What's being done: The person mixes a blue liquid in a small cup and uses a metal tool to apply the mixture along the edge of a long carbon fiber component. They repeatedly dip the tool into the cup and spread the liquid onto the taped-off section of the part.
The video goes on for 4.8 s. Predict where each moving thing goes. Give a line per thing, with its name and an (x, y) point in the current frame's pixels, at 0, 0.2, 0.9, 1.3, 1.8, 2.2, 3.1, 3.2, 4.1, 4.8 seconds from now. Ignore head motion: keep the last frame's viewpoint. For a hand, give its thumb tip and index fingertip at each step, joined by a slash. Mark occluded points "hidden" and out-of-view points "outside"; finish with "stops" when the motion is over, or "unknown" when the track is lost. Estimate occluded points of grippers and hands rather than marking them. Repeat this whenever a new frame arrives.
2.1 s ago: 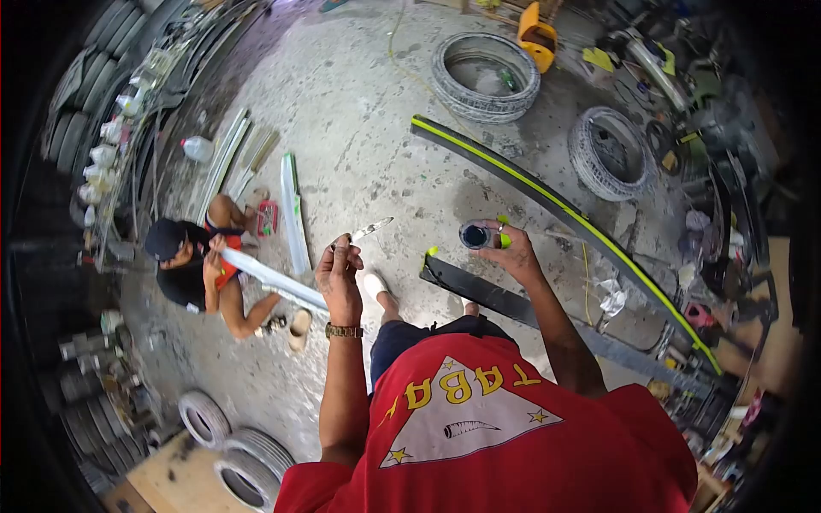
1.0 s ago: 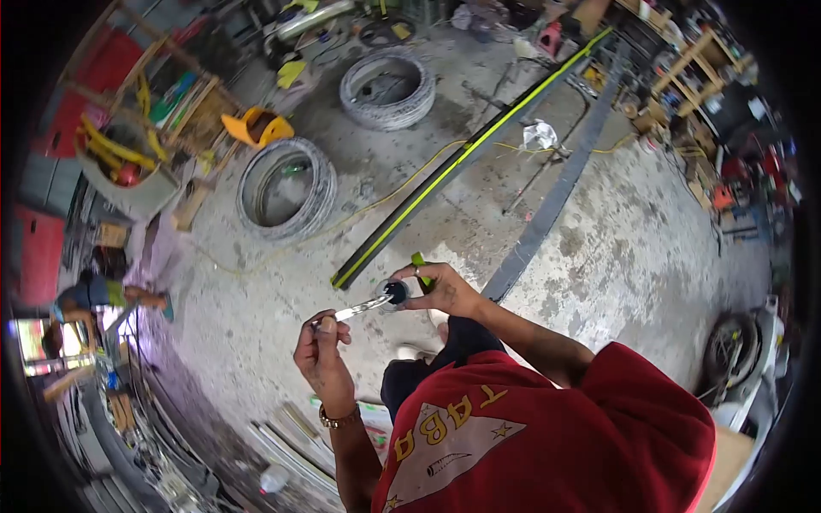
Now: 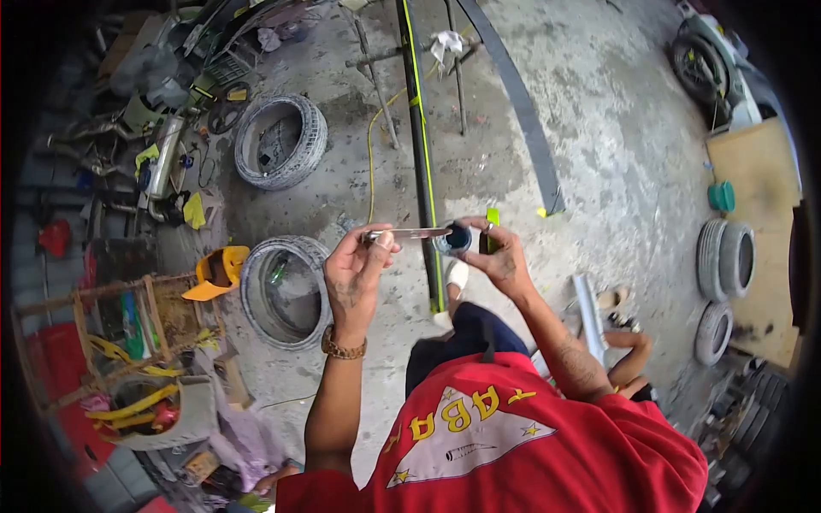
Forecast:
silver metal knife: (408, 233) (400, 224) (340, 177) (390, 114) (399, 103) (404, 101) (404, 101) (404, 100) (404, 98) (422, 128)
small clear cup of blue liquid: (454, 239) (432, 230) (379, 214) (418, 142) (440, 146) (441, 156) (444, 157) (444, 156) (440, 149) (432, 144)
neon yellow tape roll: (493, 228) (475, 224) (410, 235) (443, 159) (461, 154) (461, 160) (463, 163) (463, 161) (461, 154) (460, 153)
left hand: (385, 238)/(388, 230) (390, 228)/(387, 220) (324, 159)/(333, 162) (374, 100)/(380, 105) (389, 92)/(393, 95) (398, 93)/(401, 93) (398, 92)/(400, 93) (399, 92)/(400, 92) (398, 89)/(399, 91) (416, 122)/(420, 121)
right hand: (459, 254)/(461, 225) (439, 249)/(443, 220) (367, 228)/(388, 212) (411, 153)/(427, 145) (433, 153)/(448, 146) (433, 160)/(450, 151) (436, 161)/(455, 155) (436, 159)/(454, 153) (434, 154)/(450, 147) (433, 154)/(446, 141)

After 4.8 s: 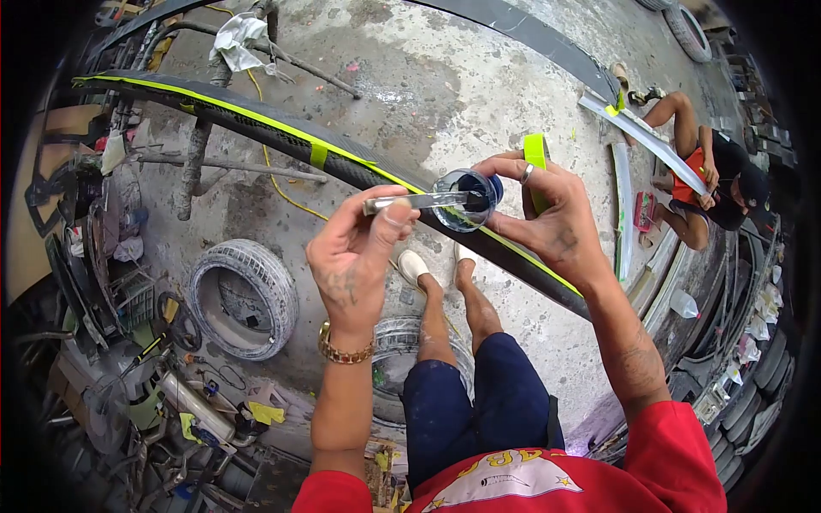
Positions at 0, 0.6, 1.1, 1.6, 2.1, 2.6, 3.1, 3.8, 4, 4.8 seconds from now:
silver metal knife: (421, 200) (373, 212) (371, 212) (368, 212) (341, 203) (419, 208) (358, 209) (360, 210) (358, 209) (338, 197)
small clear cup of blue liquid: (464, 200) (492, 195) (494, 199) (491, 198) (481, 193) (462, 202) (477, 196) stops
neon yellow tape roll: (536, 171) (547, 184) (549, 187) (547, 184) (539, 176) (531, 174) (536, 180) (542, 185) (539, 183) (539, 177)
left hand: (401, 206)/(396, 189) (334, 219)/(339, 204) unknown
right hand: (489, 215)/(482, 169) (510, 221)/(505, 183) (508, 225)/(505, 187) (508, 224)/(502, 186) (499, 218)/(494, 179) (484, 218)/(480, 175) (495, 222)/(491, 183) (504, 220)/(499, 183) (500, 219)/(496, 183) (498, 216)/(493, 179)

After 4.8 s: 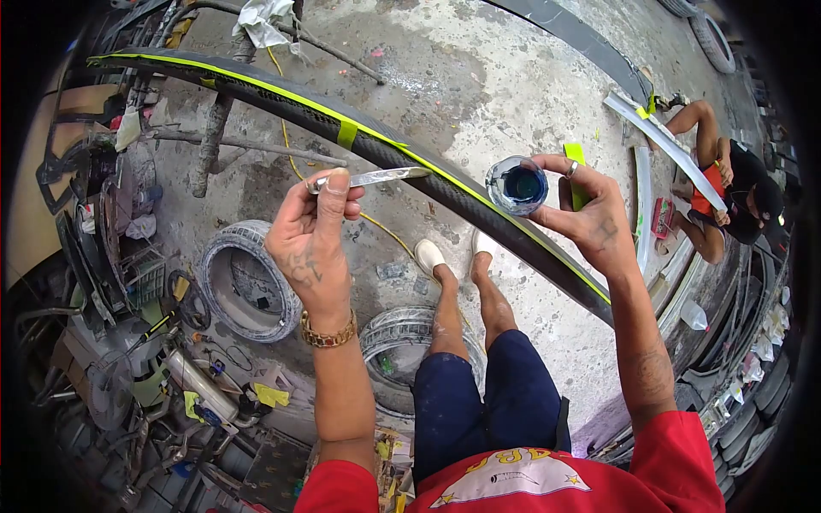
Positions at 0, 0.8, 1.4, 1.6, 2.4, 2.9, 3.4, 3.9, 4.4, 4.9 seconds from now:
silver metal knife: (369, 178) (354, 171) (358, 173) (339, 171) (324, 165) (368, 202) (559, 275) (515, 278) (520, 283) (513, 275)
small clear cup of blue liquid: (517, 185) (516, 185) (509, 179) (506, 176) (499, 174) (519, 198) (598, 265) (595, 256) (599, 256) (601, 251)
neon yellow tape roll: (576, 174) (574, 172) (569, 164) (565, 162) (558, 160) (587, 184) (651, 247) (638, 250) stops
left hand: (335, 176)/(337, 172) (322, 175)/(323, 169) (330, 174)/(334, 169) (300, 177)/(305, 170) (288, 172)/(298, 166) (313, 216)/(327, 198) (534, 285)/(532, 265) (485, 294)/(483, 273) (506, 296)/(494, 274) (497, 289)/(487, 270)
right hand: (534, 210)/(530, 172) (532, 211)/(528, 171) (522, 205)/(521, 163) (517, 203)/(517, 160) (511, 200)/(509, 159) (538, 224)/(539, 182) (610, 284)/(613, 246) (599, 279)/(601, 242) (604, 279)/(605, 243) (608, 274)/(608, 239)

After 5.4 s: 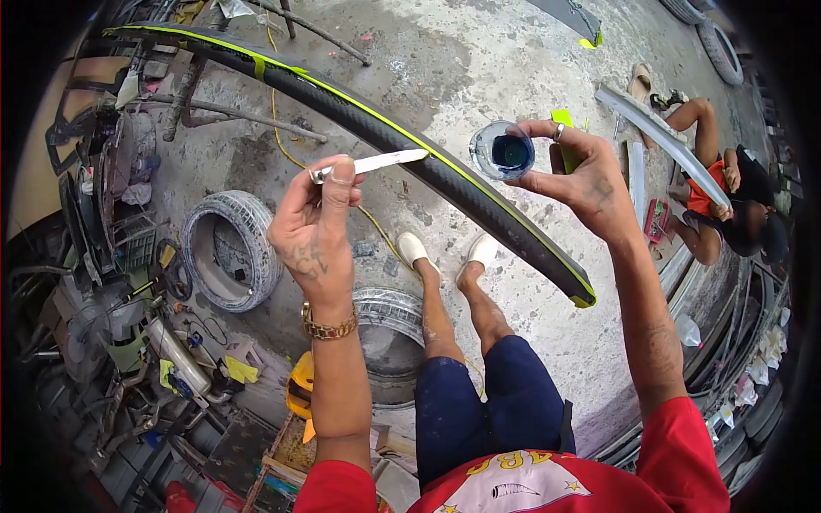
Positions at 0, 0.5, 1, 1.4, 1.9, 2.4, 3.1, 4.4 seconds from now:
silver metal knife: (369, 164) (357, 157) (405, 153) (368, 148) (357, 157) (350, 154) (343, 150) (347, 165)
small clear cup of blue liquid: (503, 151) (493, 148) (459, 150) (470, 138) (474, 139) (482, 137) (481, 136) (479, 129)
neon yellow tape roll: (564, 142) (556, 135) (534, 118) (537, 122) (539, 127) (547, 127) (546, 126) (542, 120)
left hand: (336, 166)/(340, 156) (329, 159)/(326, 152) (386, 157)/(381, 143) (320, 160)/(333, 148) (324, 161)/(326, 150) (320, 159)/(320, 146) (313, 157)/(314, 144) (306, 182)/(317, 167)
right hand: (516, 179)/(517, 138) (510, 175)/(509, 133) (484, 169)/(478, 119) (487, 167)/(486, 126) (492, 170)/(489, 125) (497, 168)/(498, 126) (498, 167)/(496, 121) (494, 158)/(492, 117)

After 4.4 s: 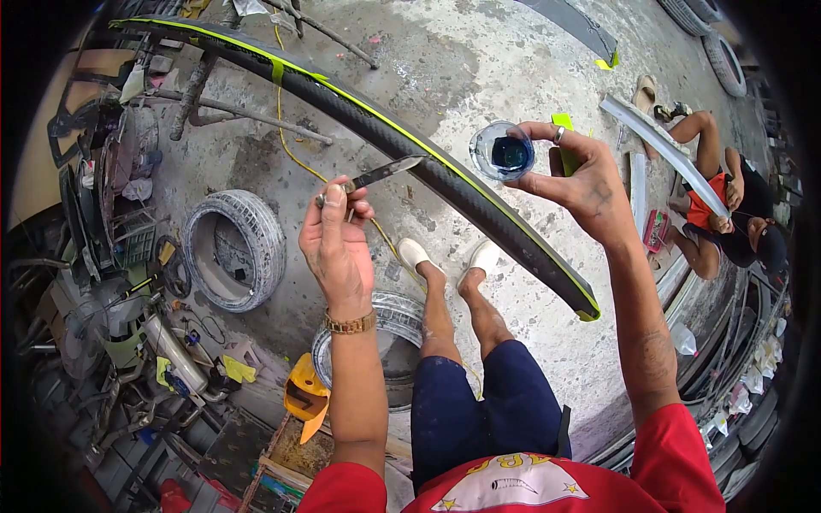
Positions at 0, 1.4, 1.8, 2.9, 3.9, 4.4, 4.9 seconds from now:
silver metal knife: (369, 178) (370, 173) (348, 168) (376, 174) (366, 171) (369, 169) (347, 156)
small clear cup of blue liquid: (503, 151) (492, 146) (477, 140) (483, 152) (490, 148) (492, 142) (493, 140)
neon yellow tape roll: (564, 146) (555, 137) (541, 126) (548, 143) (554, 139) stops
left hand: (328, 195)/(338, 179) (327, 184)/(335, 170) (302, 184)/(314, 170) (347, 182)/(346, 168) (331, 180)/(334, 167) (335, 175)/(340, 164) (312, 168)/(319, 156)
right hand: (516, 181)/(516, 139) (507, 175)/(506, 133) (494, 170)/(493, 128) (499, 184)/(500, 139) (505, 180)/(506, 139) (505, 172)/(508, 130) (505, 170)/(508, 128)

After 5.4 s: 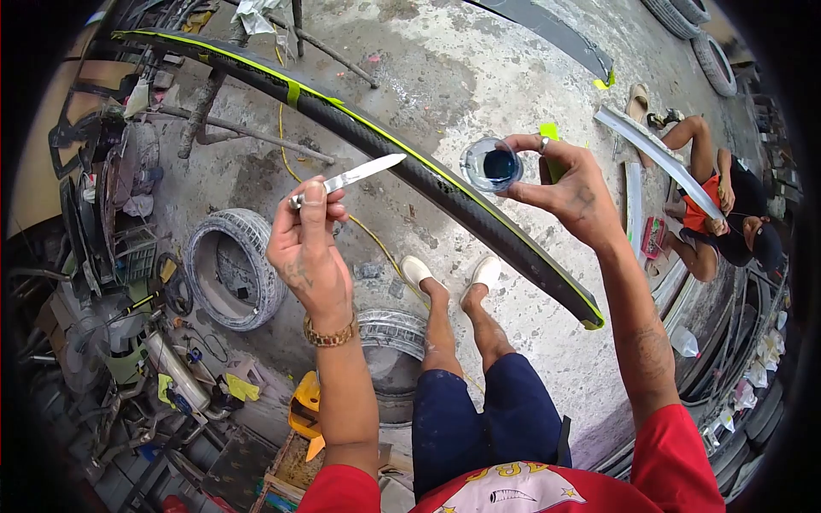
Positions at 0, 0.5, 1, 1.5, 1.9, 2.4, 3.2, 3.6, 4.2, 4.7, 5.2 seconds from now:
silver metal knife: (349, 177) (408, 172) (364, 172) (368, 176) (360, 171) (365, 176) (364, 176) (358, 172) (349, 163) stops
small clear cup of blue liquid: (493, 165) (458, 164) (483, 158) (491, 158) (494, 159) (494, 157) (489, 157) (469, 150) (450, 144) (462, 146) (470, 147)
neon yellow tape roll: (552, 153) (525, 136) (542, 147) (547, 148) (551, 151) (552, 149) (547, 147) (529, 136) (511, 127) (522, 136) (529, 138)
left hand: (310, 192)/(318, 180) (388, 175)/(387, 163) (322, 180)/(331, 170) (339, 185)/(337, 170) (333, 181)/(329, 168) (338, 182)/(336, 170) (328, 184)/(331, 172) (312, 183)/(320, 168) (309, 173)/(319, 161) (324, 178)/(318, 162) (323, 177)/(314, 162)
right hand: (507, 192)/(508, 152) (480, 183)/(475, 140) (498, 186)/(498, 150) (504, 187)/(504, 147) (507, 187)/(507, 149) (508, 186)/(509, 146) (505, 187)/(504, 147) (482, 174)/(482, 137) (462, 170)/(463, 127) (475, 175)/(475, 137) (481, 174)/(482, 133)

